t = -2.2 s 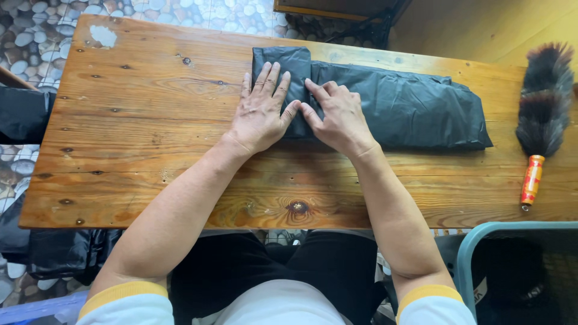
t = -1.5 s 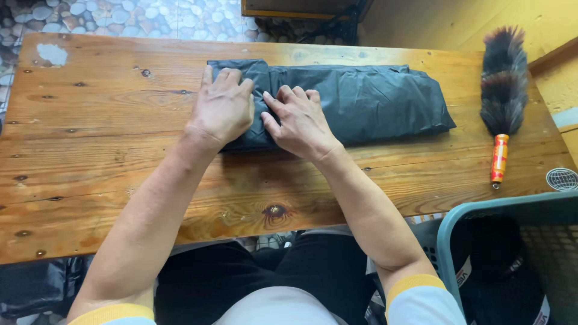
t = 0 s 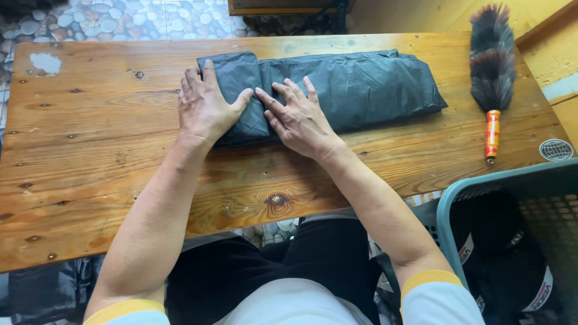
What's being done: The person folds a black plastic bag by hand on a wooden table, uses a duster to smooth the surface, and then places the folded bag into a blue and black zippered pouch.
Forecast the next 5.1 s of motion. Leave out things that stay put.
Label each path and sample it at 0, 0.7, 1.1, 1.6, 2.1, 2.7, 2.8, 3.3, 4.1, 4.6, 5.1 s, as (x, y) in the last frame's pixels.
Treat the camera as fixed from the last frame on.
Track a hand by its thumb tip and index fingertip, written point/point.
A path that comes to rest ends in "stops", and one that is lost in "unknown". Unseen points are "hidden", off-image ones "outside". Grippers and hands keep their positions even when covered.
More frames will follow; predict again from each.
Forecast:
black plastic bag: (321, 96) (335, 94) (339, 98) (343, 98) (336, 99) (334, 98) (332, 97) (331, 98) (333, 102) (337, 96) (333, 95)
left hand: (252, 90)/(205, 62) (244, 64)/(241, 54) (299, 135)/(301, 81) (290, 146)/(292, 93) (285, 145)/(283, 98) (308, 124)/(305, 88) (306, 125)/(304, 91) (302, 128)/(302, 93) (327, 107)/(317, 86) (326, 110)/(318, 86) (323, 110)/(317, 79)
right hand: (267, 115)/(256, 90) (276, 111)/(264, 101) (318, 75)/(311, 61) (311, 98)/(311, 71) (297, 90)/(298, 76) (311, 86)/(303, 69) (311, 88)/(305, 69) (374, 60)/(371, 51) (401, 115)/(399, 122) (364, 102)/(368, 103) (364, 106)/(372, 104)

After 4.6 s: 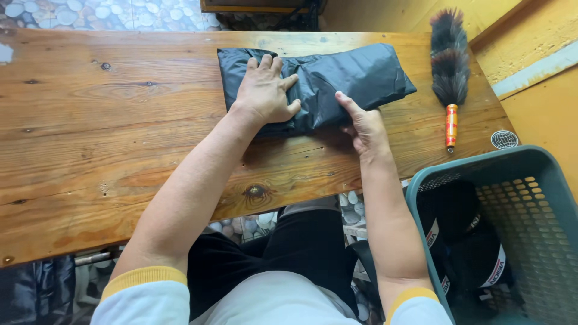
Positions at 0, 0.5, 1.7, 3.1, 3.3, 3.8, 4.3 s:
black plastic bag: (312, 88) (308, 88) (302, 85) (277, 91) (277, 90) (276, 92) (299, 92)
left hand: (302, 102)/(294, 79) (299, 102)/(292, 72) (328, 110)/(329, 84) (294, 58)/(288, 29) (292, 47)/(296, 26) (305, 112)/(283, 70) (291, 119)/(268, 72)
right hand: (337, 94)/(341, 96) (337, 99)/(345, 97) (343, 90)/(354, 82) (295, 91)/(294, 64) (295, 95)/(289, 72) (290, 98)/(284, 74) (390, 57)/(362, 53)

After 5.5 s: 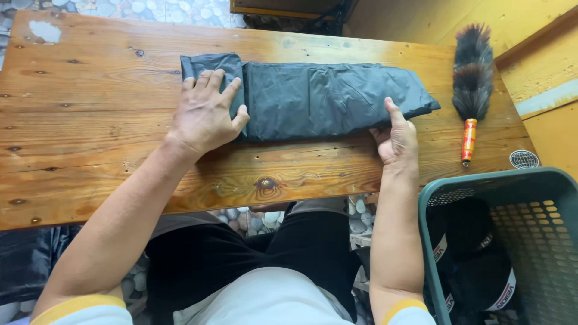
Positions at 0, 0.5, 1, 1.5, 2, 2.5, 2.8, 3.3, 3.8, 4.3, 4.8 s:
black plastic bag: (305, 101) (308, 96) (253, 90) (254, 93) (255, 95) (255, 95) (257, 96) (255, 94) (252, 91) (251, 93) (254, 96)
left hand: (245, 110)/(238, 84) (261, 145)/(239, 80) (237, 138)/(224, 78) (226, 121)/(210, 69) (249, 120)/(240, 83) (252, 117)/(239, 79) (251, 121)/(241, 84) (247, 121)/(238, 85) (244, 117)/(234, 79) (246, 120)/(236, 80) (249, 128)/(241, 91)
right hand: (384, 98)/(387, 102) (349, 106)/(375, 89) (302, 139)/(286, 102) (243, 114)/(239, 88) (261, 98)/(255, 68) (246, 98)/(244, 73) (261, 87)/(265, 55) (317, 136)/(327, 92) (316, 126)/(312, 94) (321, 128)/(305, 99) (320, 105)/(322, 78)

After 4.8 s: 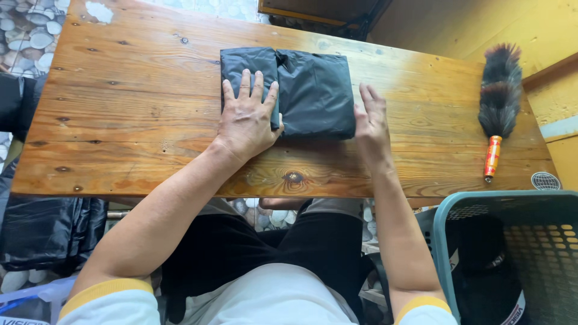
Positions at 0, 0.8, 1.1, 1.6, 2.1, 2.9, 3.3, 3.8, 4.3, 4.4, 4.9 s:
black plastic bag: (288, 93) (284, 92) (286, 91) (286, 93) (288, 93) (288, 92) (287, 93) (293, 87) (261, 81) (260, 81) (272, 83)
left hand: (280, 124)/(276, 87) (284, 120)/(275, 84) (282, 120)/(275, 82) (283, 118)/(273, 80) (279, 109)/(277, 89) (279, 105)/(276, 85) (276, 101)/(274, 76) (283, 111)/(278, 88) (245, 60)/(258, 67) (250, 62)/(248, 67) (259, 71)/(247, 61)
right hand: (354, 108)/(357, 81) (300, 97)/(310, 75) (282, 88)/(283, 62) (275, 97)/(272, 74) (284, 87)/(284, 60) (349, 96)/(354, 83) (343, 100)/(351, 90) (331, 102)/(341, 85) (260, 114)/(264, 75) (247, 123)/(254, 82) (291, 80)/(300, 78)

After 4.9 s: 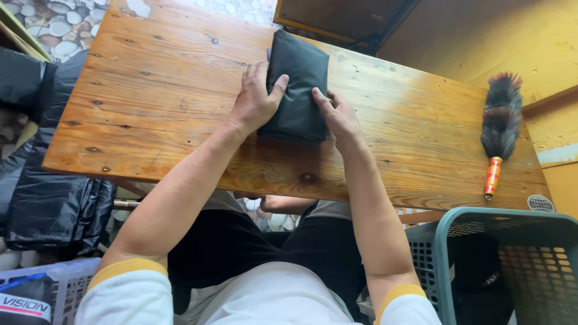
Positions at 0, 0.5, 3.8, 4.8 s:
black plastic bag: (295, 88) (324, 78) hidden (356, 149)
black pouch with blue zipper: (26, 299) (26, 299) outside (214, 123)
left hand: (287, 77)/(274, 66) (311, 86)/(294, 80) outside (289, 129)/(275, 101)
right hand: (314, 88)/(320, 87) (328, 92)/(345, 74) unknown

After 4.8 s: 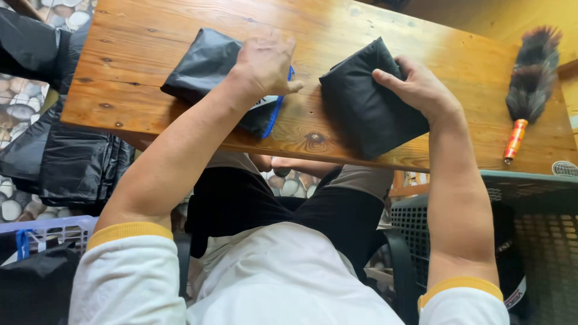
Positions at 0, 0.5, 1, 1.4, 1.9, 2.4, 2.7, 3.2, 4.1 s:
black plastic bag: (372, 99) (370, 88) (363, 64) (359, 53) (353, 62) (359, 81) (358, 98) (332, 92) hidden
black pouch with blue zipper: (226, 79) (236, 48) (281, 26) (291, 26) outside outside outside (370, 3) (351, 65)
left hand: (302, 83)/(287, 52) (288, 11)/(284, 3) outside outside (348, 1)/outside (370, 26)/(373, 4) (384, 49)/(381, 9) (335, 59)/(326, 29) (326, 94)/(325, 44)
right hand: (375, 72)/(379, 69) (377, 70)/(388, 53) (369, 61)/(394, 37) (364, 67)/(394, 41) (351, 61)/(372, 28) (353, 57)/(377, 24) (366, 57)/(394, 24) (363, 78)/(390, 41) (347, 99)/(362, 74)

